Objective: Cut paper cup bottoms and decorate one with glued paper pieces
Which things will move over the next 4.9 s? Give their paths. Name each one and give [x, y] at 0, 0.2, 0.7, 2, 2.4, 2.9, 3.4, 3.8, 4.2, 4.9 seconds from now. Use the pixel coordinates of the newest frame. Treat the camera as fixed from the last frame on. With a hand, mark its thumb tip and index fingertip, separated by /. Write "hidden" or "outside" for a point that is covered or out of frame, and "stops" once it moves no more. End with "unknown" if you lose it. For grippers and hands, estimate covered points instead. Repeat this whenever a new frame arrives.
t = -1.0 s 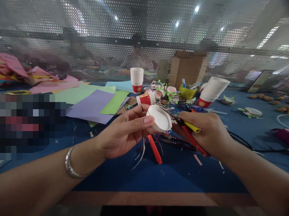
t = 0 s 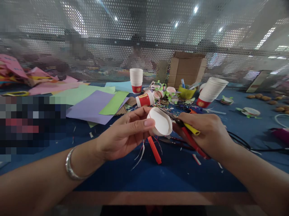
red and yellow scissors: [183, 127] [182, 125] [183, 127] [182, 126] [182, 127] [182, 127] [181, 126] [181, 126] [182, 127] [186, 121]
white paper cup bottom: [160, 122] [158, 119] [162, 123] [159, 120] [160, 122] [161, 124] [161, 125] [160, 123] [159, 122] [135, 136]
left hand: [156, 121]/[161, 115] [153, 114]/[157, 109] [155, 116]/[157, 110] [157, 121]/[156, 114] [158, 122]/[156, 115] [157, 121]/[158, 114] [156, 118]/[160, 115] [155, 114]/[167, 120] [154, 113]/[165, 120] [134, 115]/[137, 115]
right hand: [173, 124]/[182, 131] [173, 123]/[181, 129] [178, 125]/[181, 130] [174, 124]/[180, 129] [176, 125]/[177, 128] [174, 125]/[180, 131] [176, 124]/[180, 130] [176, 125]/[179, 130] [174, 125]/[182, 133] [171, 122]/[187, 127]

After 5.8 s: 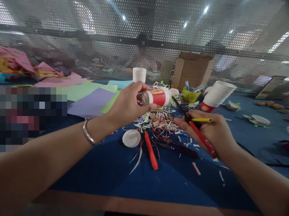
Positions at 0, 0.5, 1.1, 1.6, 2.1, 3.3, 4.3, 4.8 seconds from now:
red and yellow scissors: [191, 122] [191, 119] [181, 126] [176, 132] [175, 132] [176, 133] [178, 136] [179, 134]
red and white paper cup: [158, 97] [164, 107] [158, 102] [157, 97] [157, 97] [157, 94] [165, 103] [169, 107]
left hand: [155, 106]/[149, 93] [161, 117]/[150, 108] [156, 111]/[145, 103] [156, 112]/[142, 99] [156, 112]/[143, 97] [157, 112]/[140, 97] unknown
right hand: [175, 122]/[190, 129] [175, 119]/[189, 127] [171, 138]/[170, 134] [168, 142]/[168, 144] [165, 143]/[169, 143] [161, 142]/[175, 146] [159, 148]/[171, 149] [160, 141]/[171, 145]

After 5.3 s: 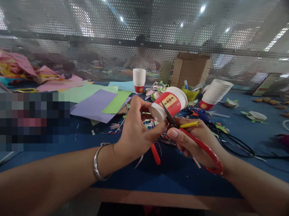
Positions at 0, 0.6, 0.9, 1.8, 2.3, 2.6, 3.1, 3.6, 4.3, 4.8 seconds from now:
left hand: [168, 124]/[151, 110] [166, 124]/[154, 108] [162, 109]/[150, 105] [165, 118]/[153, 111] [161, 120]/[155, 107] [162, 109]/[151, 104] [165, 117]/[153, 110] [163, 119]/[153, 109] [164, 120]/[156, 106] [164, 118]/[154, 106]
right hand: [162, 135]/[174, 139] [159, 130]/[176, 142] [159, 130]/[172, 137] [159, 131]/[170, 140] [160, 129]/[172, 141] [160, 130]/[174, 140] [159, 131]/[168, 139] [160, 132]/[173, 141] [163, 129]/[170, 140] [163, 129]/[163, 133]

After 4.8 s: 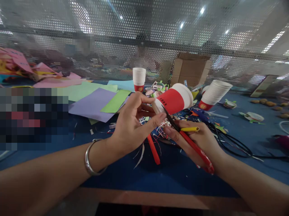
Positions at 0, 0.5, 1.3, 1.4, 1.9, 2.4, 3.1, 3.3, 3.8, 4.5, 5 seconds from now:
left hand: [165, 118]/[155, 105] [164, 123]/[159, 111] [162, 123]/[162, 111] [161, 122]/[163, 112] [166, 114]/[152, 102] [165, 121]/[155, 112] [163, 122]/[156, 113] [162, 121]/[158, 114] [160, 121]/[158, 115] [168, 119]/[152, 101] [168, 118]/[153, 112]
right hand: [164, 129]/[164, 133] [161, 131]/[160, 130] [164, 131]/[170, 141] [164, 131]/[169, 141] [166, 130]/[168, 137] [161, 133]/[166, 141] [164, 132]/[172, 144] [163, 133]/[166, 142] [161, 135]/[165, 141] [166, 130]/[169, 139] [161, 135]/[165, 140]

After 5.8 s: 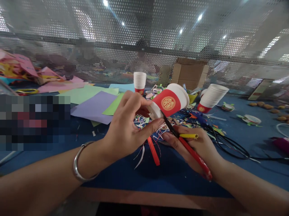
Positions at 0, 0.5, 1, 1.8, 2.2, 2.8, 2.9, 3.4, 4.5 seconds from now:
red and yellow scissors: [179, 137] [179, 138] [179, 136] [179, 138] [178, 135] [178, 137] [177, 136] [177, 136] [182, 126]
red and white paper cup: [170, 101] [173, 106] [173, 104] [171, 106] [166, 101] [168, 101] [170, 102] [168, 105] [155, 121]
left hand: [160, 124]/[154, 110] [164, 127]/[155, 111] [165, 119]/[153, 110] [161, 125]/[156, 112] [159, 122]/[158, 109] [159, 123]/[159, 110] [159, 123]/[158, 110] [159, 124]/[155, 111] [150, 119]/[151, 116]
right hand: [162, 135]/[167, 144] [163, 134]/[166, 145] [162, 134]/[166, 141] [162, 134]/[167, 144] [161, 134]/[164, 141] [160, 135]/[165, 143] [160, 134]/[164, 141] [161, 135]/[165, 143] [163, 126]/[181, 135]

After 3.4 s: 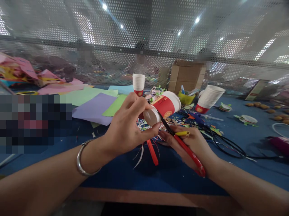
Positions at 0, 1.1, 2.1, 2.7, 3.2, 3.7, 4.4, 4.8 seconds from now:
red and yellow scissors: [174, 136] [179, 126] [171, 127] hidden hidden [200, 95] [170, 125] [174, 124]
white paper cup bottom: hidden [134, 144] [134, 144] [134, 144] [134, 144] [134, 144] [142, 135] [153, 128]
red and white paper cup: [165, 106] [153, 122] [151, 123] hidden hidden hidden [205, 95] [205, 95]
white paper cup bottom: hidden [141, 122] [134, 137] [135, 137] [135, 139] [135, 140] [143, 130] [153, 122]
left hand: [157, 124]/[153, 112] [149, 120]/[149, 117] [137, 131]/[138, 131] [133, 130]/[132, 133] [136, 132]/[134, 135] [135, 133]/[135, 136] [139, 126]/[138, 127] [152, 117]/[150, 117]
right hand: [159, 135]/[163, 143] [161, 127]/[178, 135] [160, 129]/[162, 130] unknown

